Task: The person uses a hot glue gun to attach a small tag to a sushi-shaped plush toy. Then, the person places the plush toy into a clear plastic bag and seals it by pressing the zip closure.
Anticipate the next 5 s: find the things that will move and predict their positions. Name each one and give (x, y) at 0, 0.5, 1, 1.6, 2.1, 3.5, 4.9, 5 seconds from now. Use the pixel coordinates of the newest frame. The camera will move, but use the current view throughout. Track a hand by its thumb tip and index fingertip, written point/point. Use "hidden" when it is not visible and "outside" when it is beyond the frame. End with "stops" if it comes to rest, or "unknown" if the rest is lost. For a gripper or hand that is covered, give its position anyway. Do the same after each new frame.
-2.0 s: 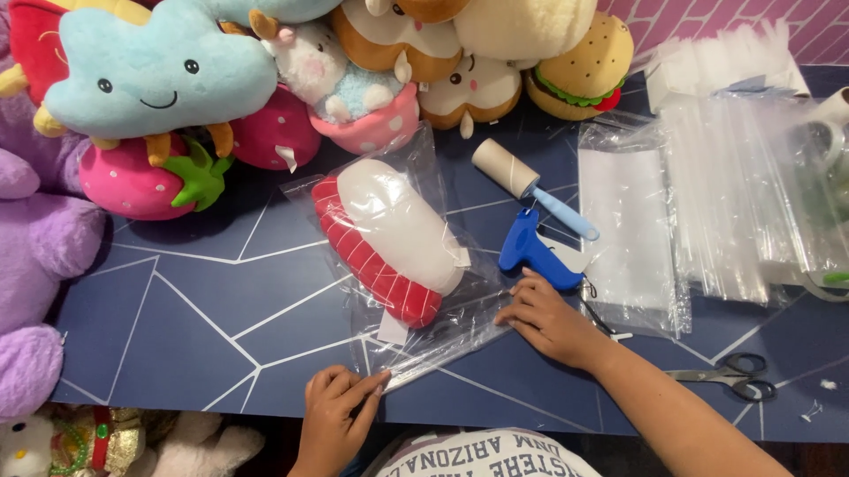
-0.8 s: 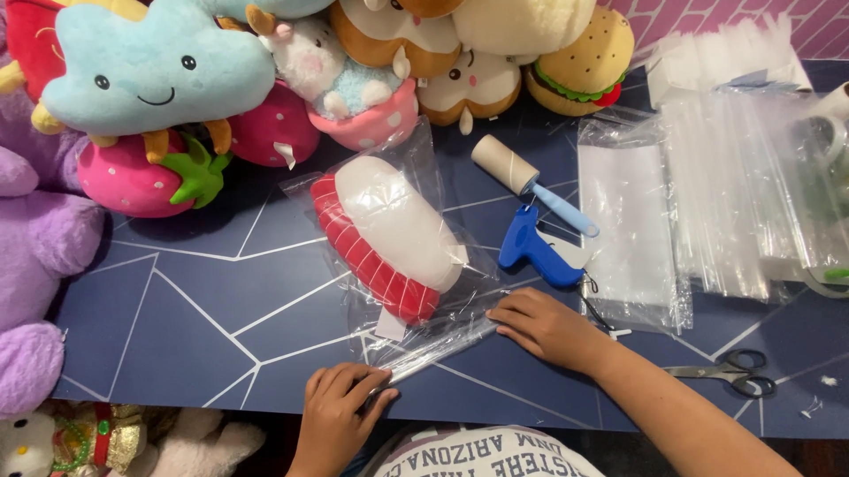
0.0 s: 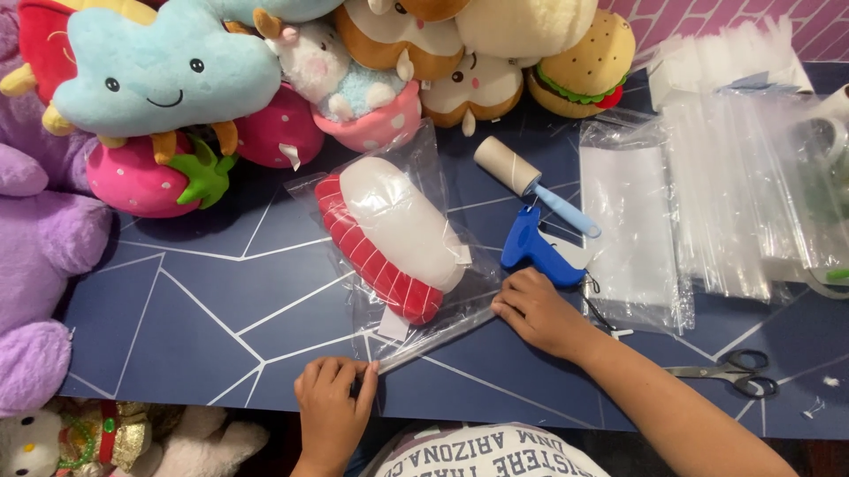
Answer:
left hand: (376, 369)/(368, 374) (379, 368)/(362, 388) (373, 368)/(359, 380) (372, 376)/(413, 352) (421, 375)/(441, 339) (452, 391)/(437, 336) stops
right hand: (494, 308)/(495, 310) (490, 313)/(503, 311) (491, 307)/(506, 304) (481, 324)/(464, 323) (482, 324)/(464, 323) outside (800, 203)/(838, 197) outside

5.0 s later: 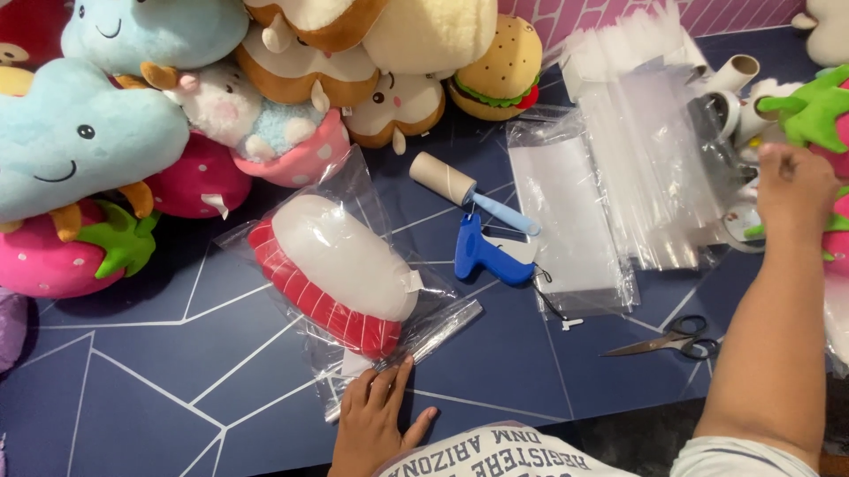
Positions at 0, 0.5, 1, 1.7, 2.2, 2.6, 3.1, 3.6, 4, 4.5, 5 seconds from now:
right hand: (770, 145)/(763, 158) (737, 139)/(723, 165) (769, 162)/(771, 164) (740, 179)/(747, 182) (739, 185)/(739, 191) unknown

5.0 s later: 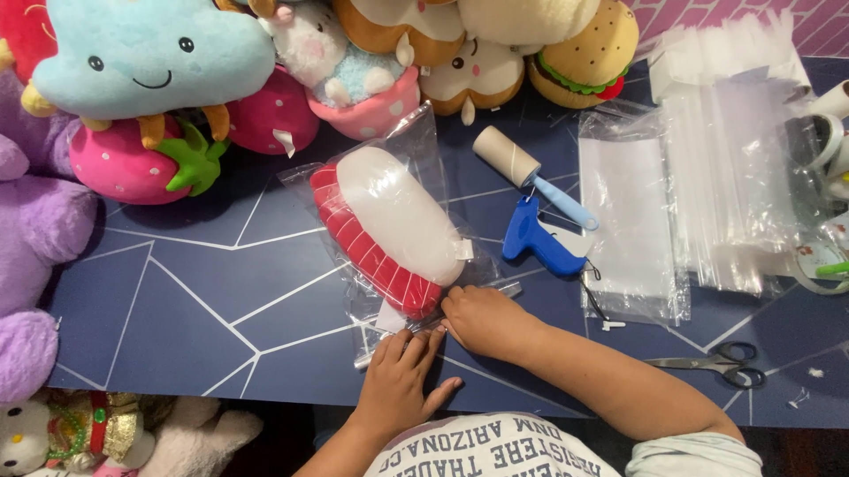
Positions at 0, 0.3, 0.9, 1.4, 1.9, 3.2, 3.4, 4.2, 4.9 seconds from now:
sushi plush toy in clear plastic bag: (389, 240) (389, 240) (389, 239) (388, 239) (388, 239) (403, 252) (405, 251) (401, 253) (400, 246)
left hand: (460, 380)/(441, 327) (460, 380)/(440, 328) (460, 379)/(439, 329) (459, 379)/(440, 328) (459, 378)/(440, 329) (373, 276)/(321, 231) (374, 305)/(349, 276) (386, 324)/(368, 283) (397, 308)/(381, 267)
right hand: (446, 322)/(455, 316) (443, 321)/(457, 309) (449, 317)/(465, 303) (452, 306)/(470, 294) (458, 301)/(472, 293) (444, 255)/(453, 228) (449, 256)/(462, 216) (445, 257)/(471, 205) (436, 284)/(460, 206)

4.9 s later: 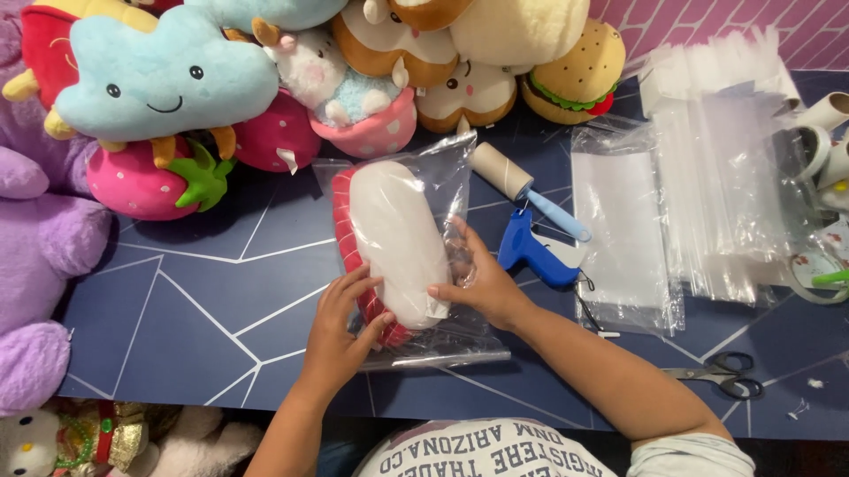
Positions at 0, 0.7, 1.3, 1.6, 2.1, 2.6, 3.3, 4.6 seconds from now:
sushi plush toy in clear plastic bag: (395, 256) (356, 298) (335, 288) (329, 283) (349, 292) (352, 300) (49, 340) (71, 283)
left hand: (392, 315)/(377, 276) (234, 282)/(304, 262) (232, 338)/(261, 326) (275, 339)/(243, 305) (212, 303)/(246, 284) (289, 358)/(283, 303) (3, 429)/outside (310, 273)/(280, 243)
right hand: (430, 292)/(454, 217) (417, 346)/(394, 355) (425, 186)/(427, 185) (423, 252)/(417, 208) (441, 199)/(438, 205) (433, 193)/(430, 194) (412, 244)/(403, 243) (423, 312)/(416, 298)

